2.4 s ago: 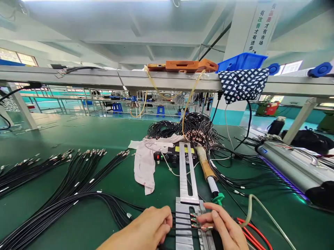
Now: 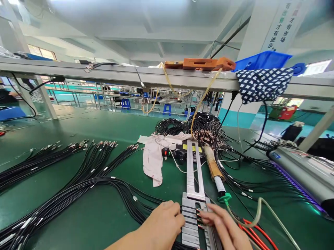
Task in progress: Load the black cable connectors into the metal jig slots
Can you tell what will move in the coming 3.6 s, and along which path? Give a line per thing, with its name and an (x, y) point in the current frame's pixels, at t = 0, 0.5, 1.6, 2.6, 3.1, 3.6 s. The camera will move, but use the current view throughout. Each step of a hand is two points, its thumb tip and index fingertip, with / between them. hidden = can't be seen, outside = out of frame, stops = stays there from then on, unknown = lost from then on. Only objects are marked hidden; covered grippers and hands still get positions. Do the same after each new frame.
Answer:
left hand: (175, 237)/(180, 234) (174, 222)/(179, 228) (181, 226)/(188, 232) (186, 231)/(192, 232) (177, 244)/(183, 245) (173, 235)/(180, 238)
right hand: (215, 215)/(205, 206) (221, 207)/(212, 207) (215, 213)/(209, 211) unknown

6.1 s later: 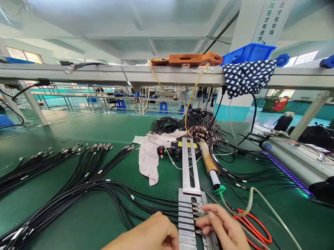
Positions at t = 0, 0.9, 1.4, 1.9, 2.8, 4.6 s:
black cable with metal connector: (102, 187) (105, 185) (97, 186) (92, 190) hidden hidden
left hand: outside (171, 227)/(178, 234) (174, 239)/(182, 239) outside (172, 249)/outside outside
right hand: (211, 210)/(200, 210) (215, 214)/(209, 215) unknown

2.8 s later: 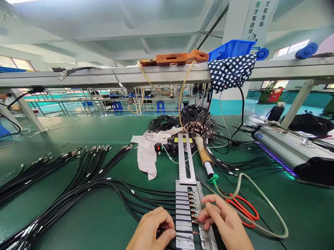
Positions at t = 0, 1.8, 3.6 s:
left hand: (170, 232)/(172, 236) (163, 249)/(171, 244) (172, 226)/(178, 235)
right hand: (207, 199)/(201, 203) (202, 214)/(195, 213) (206, 230)/(201, 228)

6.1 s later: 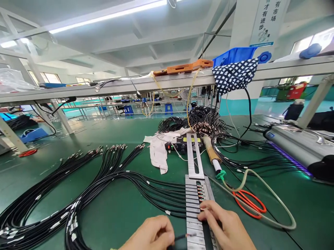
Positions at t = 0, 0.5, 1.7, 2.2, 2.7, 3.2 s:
black cable with metal connector: (74, 226) (93, 209) (92, 210) (95, 211) (92, 213) (92, 213)
left hand: (175, 228)/(172, 239) (185, 214)/(189, 222) (185, 221)/(191, 226) (194, 220)/(193, 229) outside/(185, 244) (179, 238)/(182, 241)
right hand: (204, 209)/(199, 210) (218, 192)/(212, 199) unknown

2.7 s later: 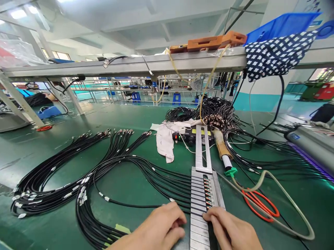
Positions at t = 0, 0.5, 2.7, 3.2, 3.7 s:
black cable with metal connector: hidden hidden hidden (87, 197) (92, 191)
left hand: (177, 238)/(188, 233) (181, 226)/(184, 229) (174, 248)/(184, 245) (181, 230)/(189, 233) (188, 218)/(191, 226)
right hand: (213, 216)/(206, 218) (215, 200)/(210, 205) unknown

